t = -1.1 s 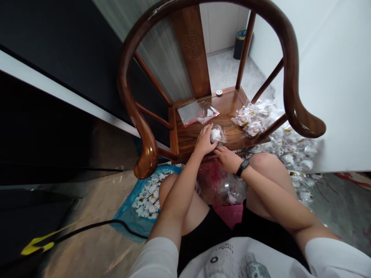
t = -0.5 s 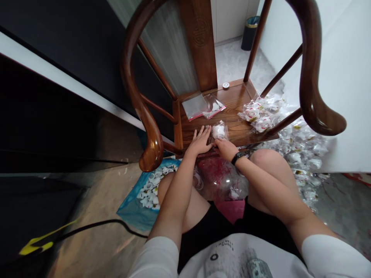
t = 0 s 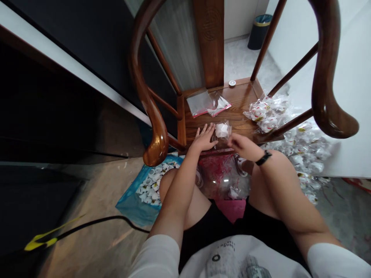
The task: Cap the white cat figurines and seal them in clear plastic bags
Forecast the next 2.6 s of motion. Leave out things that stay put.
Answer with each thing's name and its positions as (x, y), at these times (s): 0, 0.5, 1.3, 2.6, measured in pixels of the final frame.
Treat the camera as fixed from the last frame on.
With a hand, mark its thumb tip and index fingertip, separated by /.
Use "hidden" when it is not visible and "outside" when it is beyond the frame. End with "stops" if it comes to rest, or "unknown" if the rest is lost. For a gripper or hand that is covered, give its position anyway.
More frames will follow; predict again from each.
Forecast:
white cat figurine in clear plastic bag: (222, 130) (224, 131) (226, 132) (230, 134)
left hand: (217, 142)/(216, 126) (217, 141)/(218, 124) (219, 140)/(226, 130) (223, 124)/(219, 124)
right hand: (231, 143)/(232, 145) (223, 175)/(220, 175) (217, 178)/(215, 175) (242, 125)/(240, 127)

